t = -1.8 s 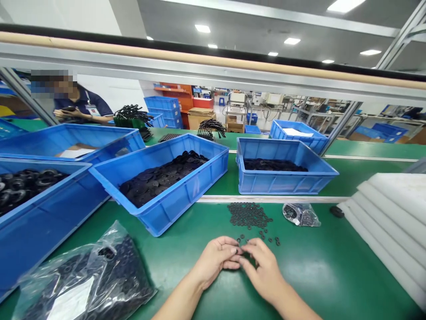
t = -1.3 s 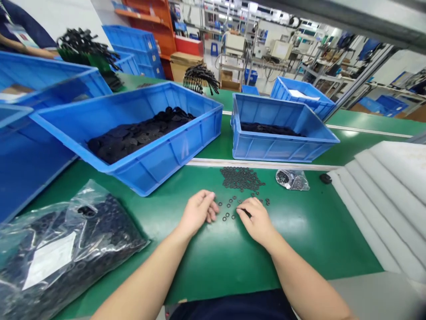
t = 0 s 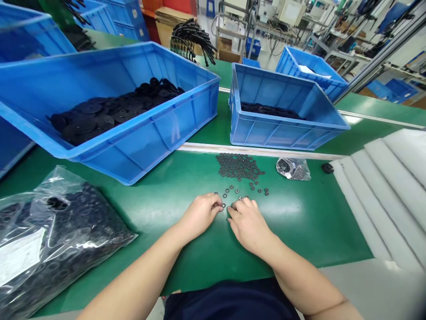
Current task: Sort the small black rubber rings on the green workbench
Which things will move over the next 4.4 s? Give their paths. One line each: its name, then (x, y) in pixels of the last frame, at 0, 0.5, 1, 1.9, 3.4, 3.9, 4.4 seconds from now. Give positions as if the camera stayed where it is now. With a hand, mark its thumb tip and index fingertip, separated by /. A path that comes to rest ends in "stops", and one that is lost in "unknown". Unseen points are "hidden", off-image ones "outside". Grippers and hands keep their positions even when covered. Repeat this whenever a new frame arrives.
left hand: (220, 206)/(221, 209) (221, 206)/(219, 209) (223, 204)/(218, 206) (224, 212)/(228, 215) unknown
right hand: (229, 216)/(228, 210) (228, 218)/(228, 209) (263, 179)/(261, 175) (284, 165)/(281, 161) (279, 167)/(276, 162) (279, 167)/(278, 164) (281, 167)/(278, 166)

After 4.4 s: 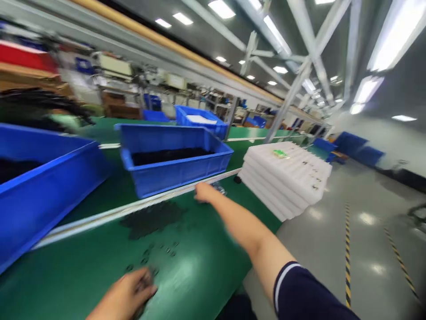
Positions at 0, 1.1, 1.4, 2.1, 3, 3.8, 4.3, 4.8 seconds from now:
right hand: (200, 198)/(198, 198) (200, 198)/(198, 201) (201, 196)/(199, 199) (200, 198)/(195, 199) (151, 240)/(144, 241) (147, 246)/(146, 251) (153, 254)/(150, 254) (154, 253)/(152, 255)

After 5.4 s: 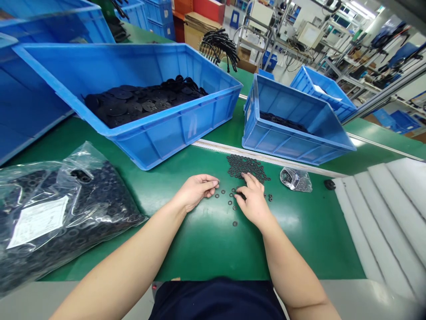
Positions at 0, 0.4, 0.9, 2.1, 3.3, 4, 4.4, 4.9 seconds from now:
left hand: (221, 183)/(218, 182) (220, 183)/(217, 183) (221, 183)/(218, 183) (224, 186)/(220, 187) (217, 181)/(219, 181) (224, 180)/(219, 188) (233, 194)/(225, 202) (223, 183)/(222, 186)
right hand: (237, 195)/(235, 195) (238, 195)/(236, 197) (235, 190)/(233, 191) (234, 195)/(232, 191) (233, 195)/(230, 196) (234, 199)/(231, 195) (230, 198)/(226, 198) (233, 204)/(230, 207)

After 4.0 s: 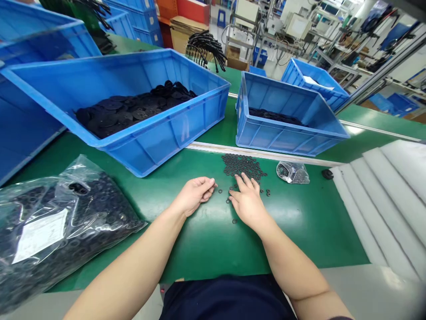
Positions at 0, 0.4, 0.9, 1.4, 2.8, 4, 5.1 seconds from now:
left hand: (218, 180)/(215, 188) (228, 192)/(222, 200) (218, 182)/(218, 186) (216, 181)/(216, 184) (213, 181)/(214, 181) unknown
right hand: (231, 197)/(229, 194) (226, 196)/(222, 197) (231, 202)/(228, 205) (230, 201)/(227, 203) (224, 221)/(225, 204) (224, 193)/(224, 193) (220, 197)/(220, 188)

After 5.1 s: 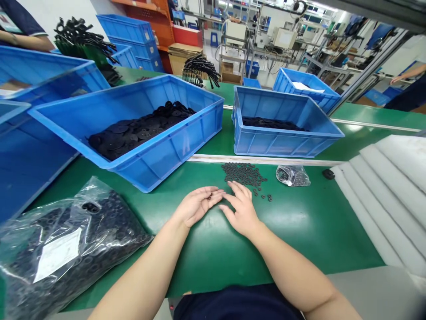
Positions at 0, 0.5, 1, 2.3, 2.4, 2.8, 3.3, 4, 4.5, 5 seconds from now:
left hand: (213, 192)/(218, 189) (219, 197)/(227, 194) (205, 187)/(207, 183) (207, 192)/(208, 195) (205, 192)/(207, 193) (209, 197)/(209, 194) (217, 194)/(216, 194) (208, 191)/(207, 183) (208, 188)/(205, 183) (213, 189)/(207, 185)
right hand: (221, 205)/(221, 197) (222, 206)/(218, 206) (226, 206)/(225, 206) (228, 200)/(225, 199) (228, 202)/(225, 199) (227, 207)/(226, 198) (224, 208)/(226, 196) (214, 211)/(216, 191) (216, 207)/(217, 193) (273, 176)/(273, 172)

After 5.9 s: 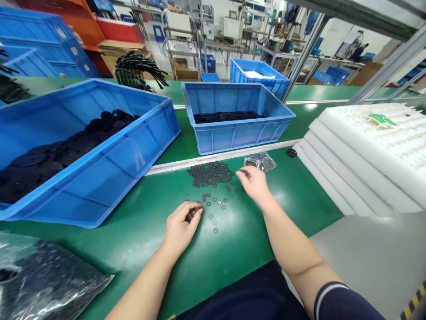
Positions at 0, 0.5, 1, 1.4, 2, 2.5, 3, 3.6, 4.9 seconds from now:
left hand: (201, 208)/(202, 208) (212, 212)/(206, 198) (226, 195)/(205, 172) (219, 178)/(200, 165) (214, 181)/(204, 168) (214, 184)/(204, 170) (214, 185)/(203, 172) (213, 182)/(205, 171) (199, 135)/(200, 139)
right hand: (237, 173)/(236, 171) (213, 197)/(210, 198) (236, 185)/(241, 169) (217, 197)/(226, 170) (215, 187)/(217, 167) (217, 182)/(221, 169) (218, 181)/(222, 174) (220, 179)/(219, 177) (247, 141)/(246, 142)

